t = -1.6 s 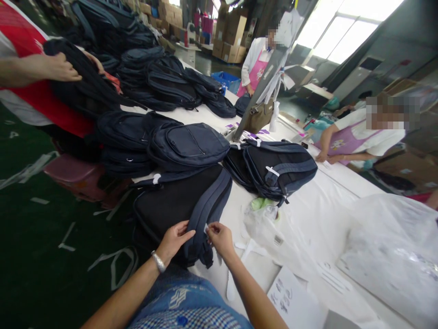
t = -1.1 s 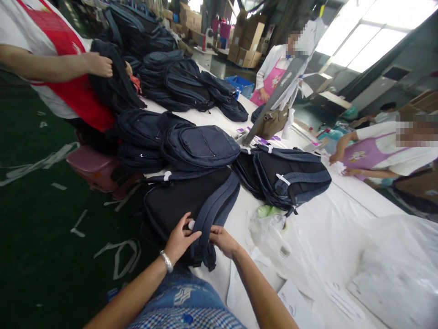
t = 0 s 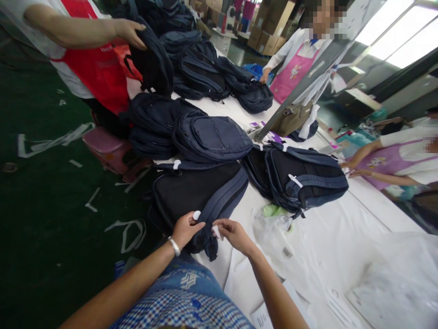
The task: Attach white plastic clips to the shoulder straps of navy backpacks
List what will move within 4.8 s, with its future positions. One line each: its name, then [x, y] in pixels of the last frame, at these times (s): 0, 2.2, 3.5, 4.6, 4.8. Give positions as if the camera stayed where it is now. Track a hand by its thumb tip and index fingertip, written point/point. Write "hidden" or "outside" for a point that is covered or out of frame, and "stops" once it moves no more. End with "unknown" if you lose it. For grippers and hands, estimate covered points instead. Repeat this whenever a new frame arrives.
navy backpack: [197, 198] [210, 188] [196, 198] [193, 194] [194, 189]
white plastic clip: [205, 223] [208, 221] [205, 219] [214, 226] [214, 226]
white plastic clip: [177, 164] [177, 164] [177, 164] [178, 166] [187, 174]
left hand: [206, 223]/[203, 218] [210, 218]/[207, 211] [200, 213]/[199, 210] [172, 165]/[174, 169] [177, 176]/[180, 177]
right hand: [218, 228]/[214, 225] [205, 222]/[202, 209] [216, 218]/[214, 214] [189, 189]/[189, 190] [186, 180]/[186, 185]

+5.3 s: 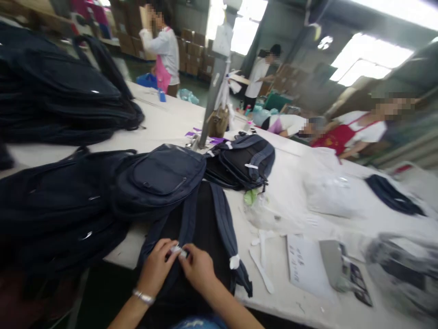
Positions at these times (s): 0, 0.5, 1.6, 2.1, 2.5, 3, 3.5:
navy backpack: [193, 242] [191, 236] [191, 243] [199, 243] [203, 241] [206, 243] [206, 243]
white plastic clip: [179, 250] [176, 250] [184, 260] [162, 261] [161, 276] [162, 267] [159, 249]
left hand: [174, 253]/[176, 245] [167, 238]/[167, 238] [145, 245]/[150, 241] [153, 248]/[157, 242] [158, 257]/[157, 250] [156, 251]/[157, 246] [158, 242]/[153, 241]
right hand: [180, 259]/[180, 251] [177, 260]/[178, 257] [181, 253]/[180, 256] [149, 254]/[154, 253] [153, 254]/[156, 247] [152, 252]/[152, 250] [152, 244]/[149, 249]

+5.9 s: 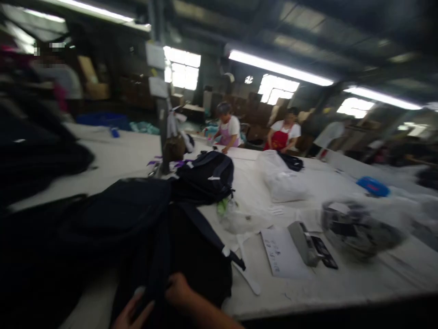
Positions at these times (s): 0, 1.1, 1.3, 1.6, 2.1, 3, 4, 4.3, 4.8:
navy backpack: [179, 260] [168, 275] [169, 277] [169, 275] stops
white plastic clip: [140, 292] [153, 305] [152, 307] [141, 311] [142, 311] [140, 306] [138, 312] [135, 311] [138, 308]
left hand: [161, 293]/[159, 284] [150, 309]/[145, 302] [150, 310]/[145, 302] [151, 311]/[147, 302] [150, 312]/[146, 299] [135, 308]/[138, 303] [137, 308]/[135, 305] [135, 305]/[133, 303] [133, 300]/[125, 304]
right hand: [161, 286]/[163, 284] [168, 313]/[162, 300] [171, 307]/[161, 300] [155, 311]/[148, 318] [148, 310]/[149, 313] [146, 303]/[150, 305] [142, 306]/[143, 308] [140, 310]/[132, 312] [146, 306]/[138, 317]

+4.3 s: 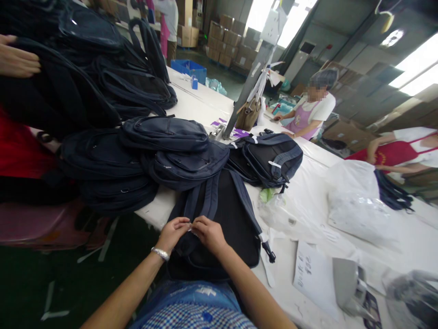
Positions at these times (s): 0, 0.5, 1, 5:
navy backpack: [218, 221] [218, 221] [218, 221] [231, 182]
right hand: [194, 230]/[190, 227] [198, 230]/[191, 232] [203, 230]/[204, 231] unknown

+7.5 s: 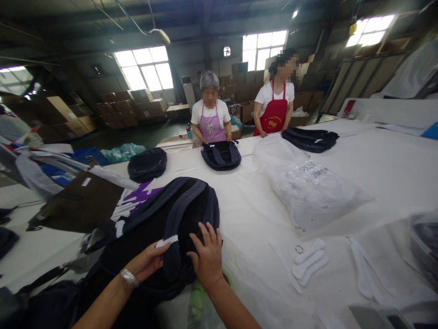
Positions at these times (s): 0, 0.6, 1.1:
white plastic clip: [168, 241] [170, 241] [177, 239]
left hand: [171, 244]/[176, 240] [175, 243]/[179, 239] [183, 241]/[181, 233]
right hand: [192, 250]/[191, 232] [189, 256]/[182, 257] [190, 240]/[186, 243]

